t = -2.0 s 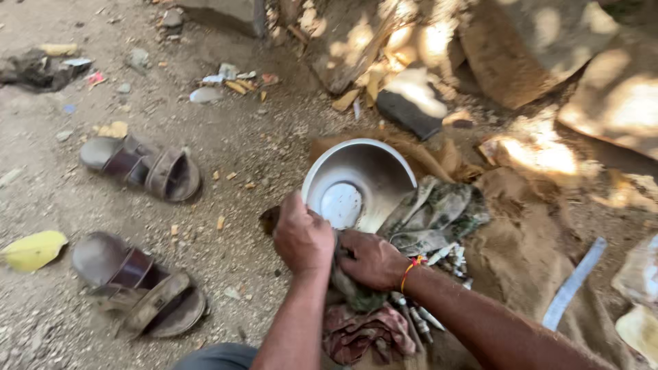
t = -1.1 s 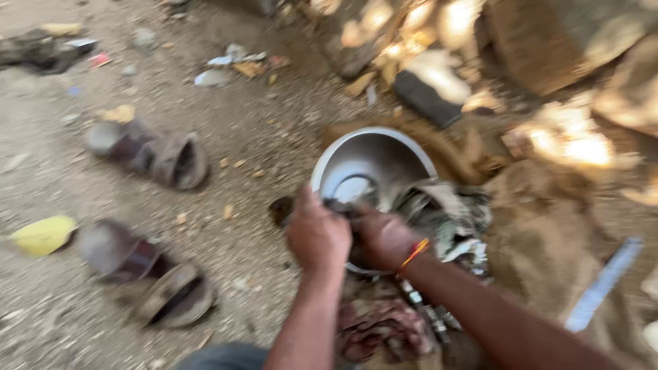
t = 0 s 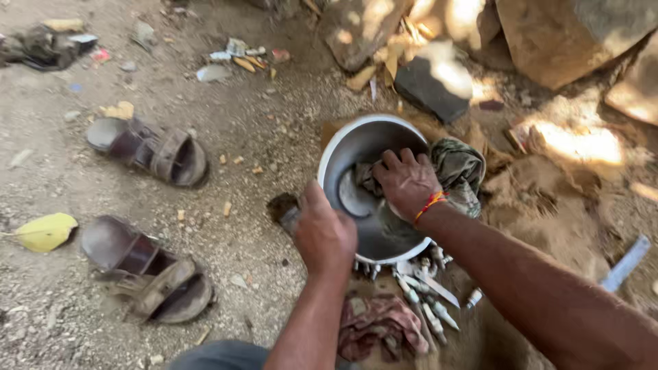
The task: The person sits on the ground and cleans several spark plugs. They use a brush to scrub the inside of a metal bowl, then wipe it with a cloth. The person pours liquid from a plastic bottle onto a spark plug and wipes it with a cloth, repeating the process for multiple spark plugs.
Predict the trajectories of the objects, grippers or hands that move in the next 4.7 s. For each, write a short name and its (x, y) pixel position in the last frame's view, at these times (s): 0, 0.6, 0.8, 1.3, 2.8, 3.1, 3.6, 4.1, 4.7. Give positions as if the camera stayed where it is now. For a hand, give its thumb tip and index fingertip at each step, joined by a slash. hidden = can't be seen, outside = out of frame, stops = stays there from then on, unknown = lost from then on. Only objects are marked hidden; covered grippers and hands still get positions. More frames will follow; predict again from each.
dirty olive-green cloth: (437, 185) (515, 139) (527, 146) (548, 160) stops
long flat metal blade: (620, 269) (620, 269) (620, 269) (637, 295) outside outside outside (482, 192) (456, 173)
left hand: (329, 215)/(304, 186) (334, 205)/(308, 179) (335, 202)/(320, 187) (327, 197)/(318, 190) (326, 197)/(318, 192) (323, 196)/(313, 188) (328, 189)/(312, 178) (324, 191)/(310, 167) (322, 194)/(310, 168)
right hand: (382, 194)/(374, 170) (511, 135)/(518, 126) (564, 170)/(545, 160) (584, 323)/(569, 297) outside/(655, 268) (596, 231)/(607, 260) (632, 245)/(652, 252) (404, 190)/(398, 187) (395, 208)/(387, 199)

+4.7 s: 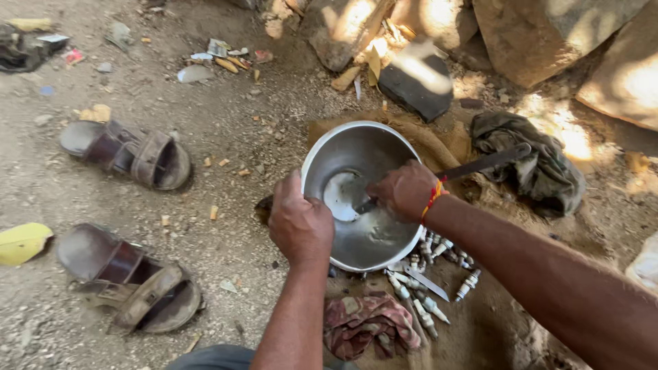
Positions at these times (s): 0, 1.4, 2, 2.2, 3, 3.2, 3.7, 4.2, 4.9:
long flat metal blade: (444, 177) (445, 211) (432, 181) (432, 181) (453, 243) (456, 239) (450, 201) (437, 197) (435, 204)
left hand: (308, 199)/(296, 172) (311, 198)/(297, 170) (313, 201)/(296, 173) (313, 200)/(296, 172) (316, 196)/(294, 185) (318, 203)/(296, 169) (325, 200)/(297, 171) (325, 202)/(300, 172) (327, 195)/(301, 170)
right hand: (382, 212)/(373, 202) (372, 188)/(372, 175) (369, 190)/(366, 187) (366, 188)/(364, 185) (382, 229)/(383, 227) (387, 226)/(383, 223) (383, 201)/(372, 192) (380, 198)/(366, 191) (377, 203)/(366, 192)

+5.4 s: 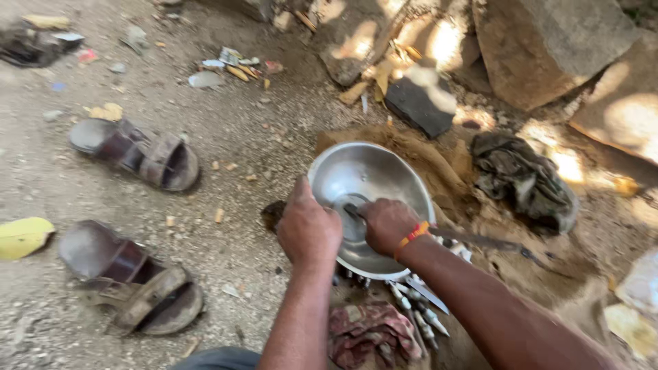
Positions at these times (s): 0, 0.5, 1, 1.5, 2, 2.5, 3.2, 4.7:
long flat metal blade: (437, 231) (431, 224) (430, 230) (436, 251) (429, 249) (442, 240) (453, 215) (463, 207)
left hand: (333, 202)/(300, 176) (331, 205)/(300, 181) (330, 204)/(297, 180) (315, 204)/(297, 178) (317, 205)/(299, 181) stops
right hand: (374, 222)/(364, 214) (372, 217)/(367, 211) (371, 227)/(361, 222) (368, 244)/(360, 241) (366, 243)/(358, 238) (379, 237)/(373, 234) (383, 224)/(388, 218) (391, 215)/(389, 215)

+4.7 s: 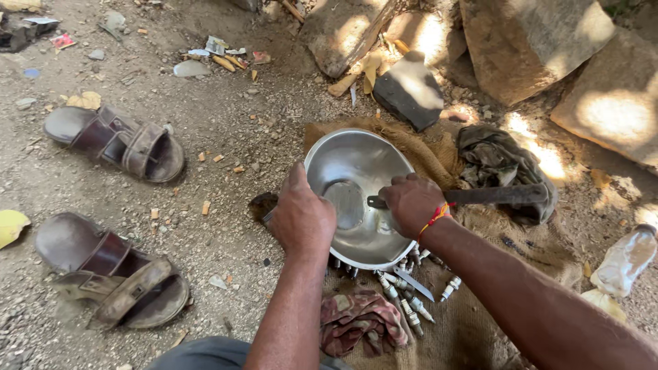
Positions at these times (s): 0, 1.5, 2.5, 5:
stainless steel bowl: (361, 198) (346, 174) (342, 180) (346, 192)
dirty olive-green cloth: (506, 172) (506, 172) (415, 168) (570, 184)
long flat metal blade: (456, 197) (575, 252) stops
plastic bottle with blue cap: (625, 259) (625, 259) (625, 259) outside
left hand: (316, 196)/(294, 164) (300, 168)/(303, 138) (308, 182)/(298, 148) (334, 190)/(338, 175)
right hand: (384, 206)/(383, 207) (506, 194)/(526, 163) (338, 216)/(334, 204) (626, 202)/(654, 174)

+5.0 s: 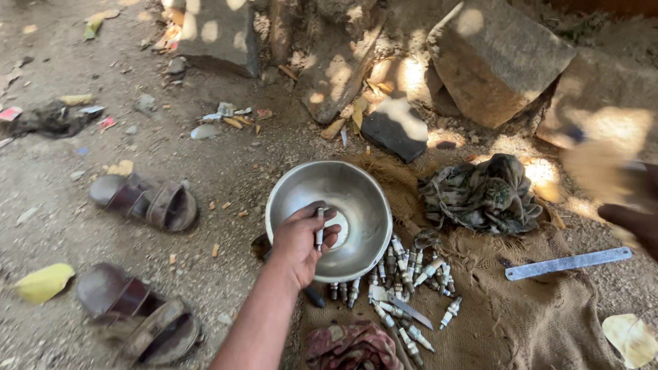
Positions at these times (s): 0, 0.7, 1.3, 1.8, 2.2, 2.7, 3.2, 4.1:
plastic bottle with blue cap: (609, 173) (348, 195) (404, 163) (380, 164) (377, 167) (364, 171) (364, 172) (364, 179)
spark plug: (320, 228) (318, 198) (338, 222) (343, 214) (342, 216) (341, 219) stops
left hand: (320, 218)/(325, 204) (336, 191)/(340, 195) (334, 201)/(344, 196) (354, 219)/(355, 214) (338, 204)/(351, 218) (342, 208)/(352, 219) (343, 210)/(350, 208) (346, 220)/(355, 211)
right hand: (596, 203)/(619, 174) (391, 220)/(400, 185) (416, 182)/(411, 175) (402, 184)/(406, 175) (399, 188)/(401, 180) (387, 195)/(397, 182) (385, 197)/(392, 184) (380, 203)/(386, 187)

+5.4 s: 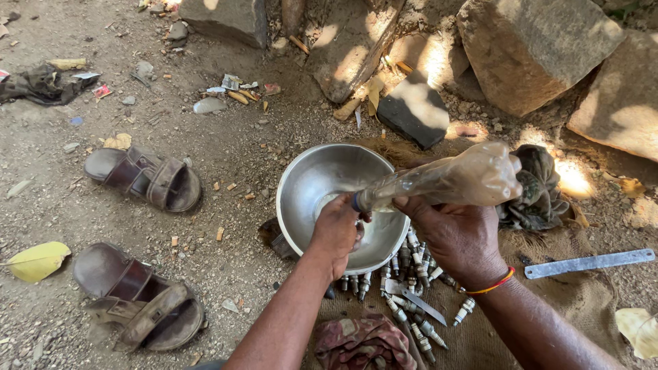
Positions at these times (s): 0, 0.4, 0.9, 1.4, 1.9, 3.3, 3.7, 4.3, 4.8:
plastic bottle with blue cap: (444, 181) (439, 186) (436, 189) (448, 178) (456, 174) stops
spark plug: (358, 220) (353, 219) (354, 213) (356, 210) (371, 218) (370, 219) (370, 225) (367, 215) (371, 216)
left hand: (363, 202)/(365, 203) (344, 199)/(358, 199) (360, 204)/(357, 194) (363, 209)/(358, 198) (376, 219)/(374, 211) (373, 216)/(370, 210) (372, 216)/(374, 210) (363, 210)/(360, 210) (369, 216)/(367, 207)
right hand: (402, 199)/(409, 181) (397, 205)/(405, 179) (396, 208)/(403, 179) (410, 197)/(414, 179) (415, 192)/(421, 178) stops

